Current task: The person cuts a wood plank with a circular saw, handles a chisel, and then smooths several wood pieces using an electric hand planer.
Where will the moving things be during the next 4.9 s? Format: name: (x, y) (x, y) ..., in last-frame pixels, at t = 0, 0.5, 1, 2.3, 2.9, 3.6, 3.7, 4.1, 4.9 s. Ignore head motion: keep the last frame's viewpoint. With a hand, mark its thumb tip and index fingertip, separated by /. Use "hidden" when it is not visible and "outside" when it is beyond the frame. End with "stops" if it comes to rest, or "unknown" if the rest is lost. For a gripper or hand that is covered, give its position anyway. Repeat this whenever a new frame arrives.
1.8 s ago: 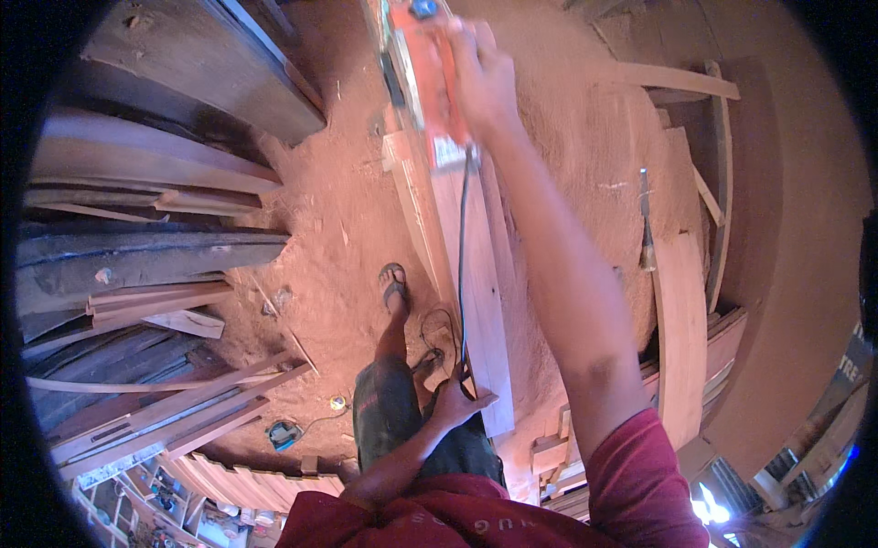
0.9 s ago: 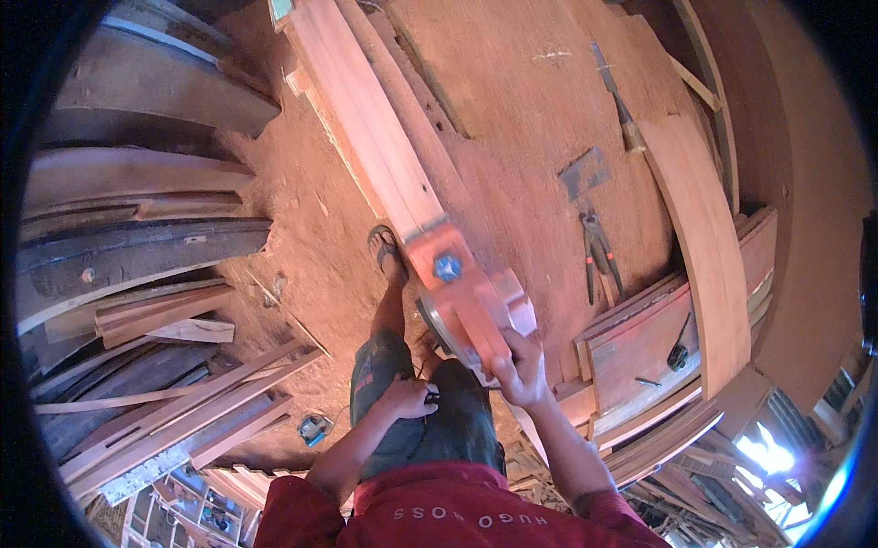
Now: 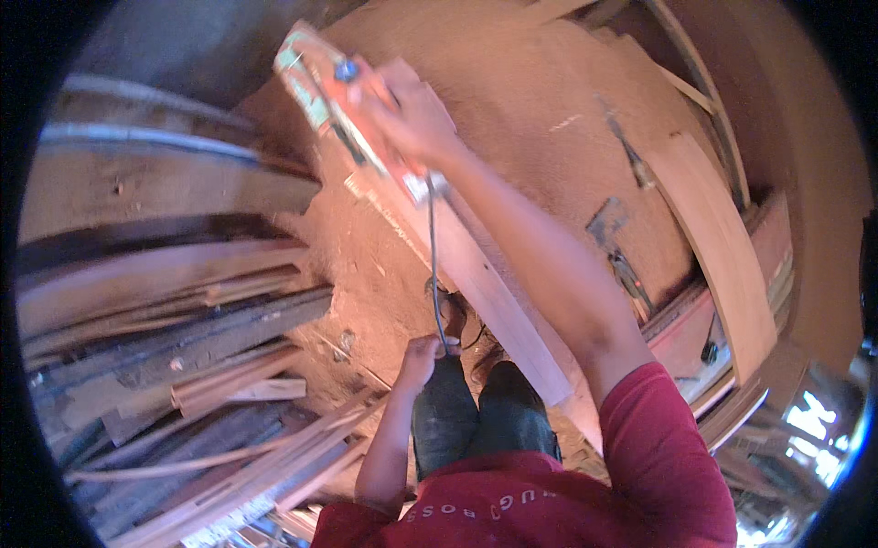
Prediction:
orange electric hand planer: (373, 116) (669, 462) (539, 519) (473, 522) (489, 508) (577, 504) (589, 503) (639, 485) (690, 462)
reddish wooden plank: (460, 260) (501, 296) (616, 376) (723, 244) stops
pale reddish wooden plank: hidden (719, 375) (719, 375) (717, 379) (711, 397) (658, 349) (592, 361) (455, 368) (525, 445)
left hand: (446, 345)/(449, 333) (460, 288)/(497, 271) (576, 365)/(612, 343) (675, 419)/(690, 386) (677, 429)/(683, 407) (600, 426)/(589, 410) (563, 434)/(546, 413) (487, 406)/(459, 393) (504, 536)/(532, 523)
right hand: (363, 105)/(377, 94) (670, 477)/(668, 468) (550, 523)/(549, 523) (482, 537)/(481, 523) (494, 514)/(492, 512) (584, 510)/(583, 503) (595, 511)/(594, 504) (644, 498)/(642, 492) (698, 473)/(692, 472)

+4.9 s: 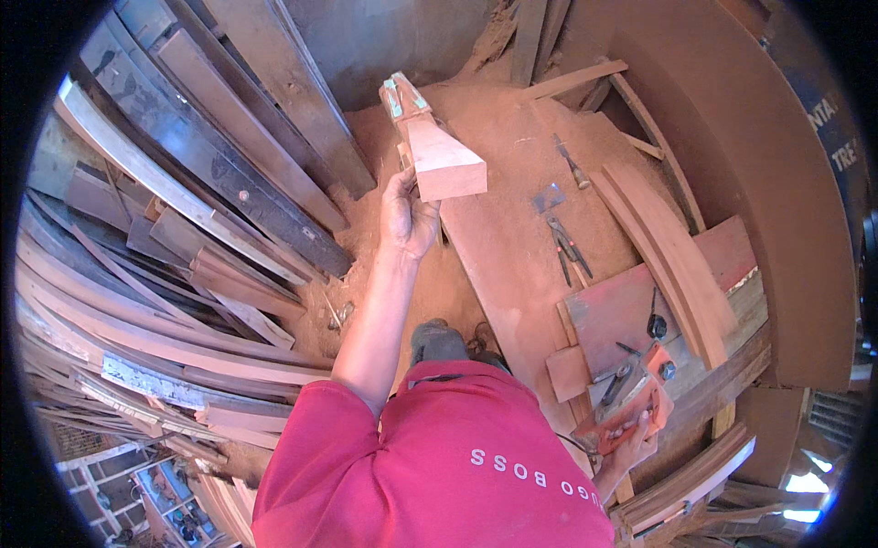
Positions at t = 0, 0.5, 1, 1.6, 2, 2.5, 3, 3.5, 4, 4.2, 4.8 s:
orange electric hand planer: (634, 397) (623, 379) (547, 349) (507, 346) (491, 295) (479, 267) (488, 284) (449, 188) (502, 334) (491, 303) (435, 156)
pale reddish wooden plank: (436, 153) (458, 227) (462, 235) (462, 257) (459, 236) (455, 233) (460, 233) (474, 266) (464, 239) (464, 239) (451, 218)
left hand: (408, 169)/(425, 159) (483, 257)/(456, 245) (489, 273)/(447, 256) (432, 187)/(434, 173) (432, 184)/(434, 178) (436, 176)/(437, 177) (428, 178)/(432, 172) (476, 344)/(481, 335) (496, 406)/(499, 392) (509, 412)/(512, 403) (479, 293)/(459, 283)
right hand: (647, 413)/(640, 418) (631, 398)/(628, 403) (553, 380)/(550, 384) (514, 370)/(513, 369) (497, 313)/(498, 319) (491, 284)/(491, 283) (498, 300)/(496, 312) (446, 159)/(451, 166) (509, 356)/(510, 356) (500, 322)/(500, 329) (440, 154)/(442, 162)

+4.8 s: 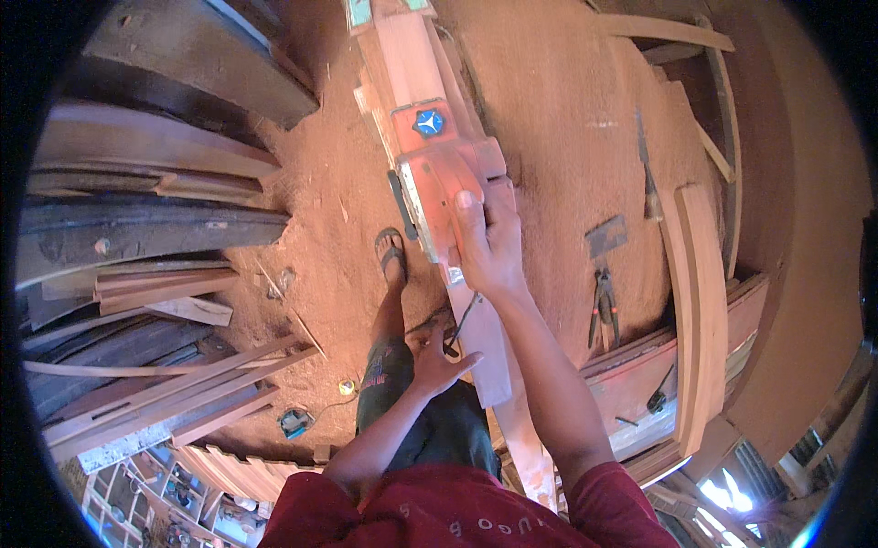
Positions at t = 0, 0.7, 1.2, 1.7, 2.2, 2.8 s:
orange electric hand planer: (446, 181) (440, 169) (466, 245) (397, 17) (488, 328) (504, 407)
pale reddish wooden plank: (446, 240) (450, 206) stops
left hand: (476, 357)/(444, 321) (372, 342)/(372, 340) (377, 364)/(373, 353) (379, 304)/(381, 296) (333, 373)/(352, 373) (369, 408)/(380, 409)
right hand: (464, 194)/(458, 189) (461, 204)/(468, 169) (484, 303)/(478, 290) outside (502, 341)/(495, 325) (509, 447)/(505, 427)

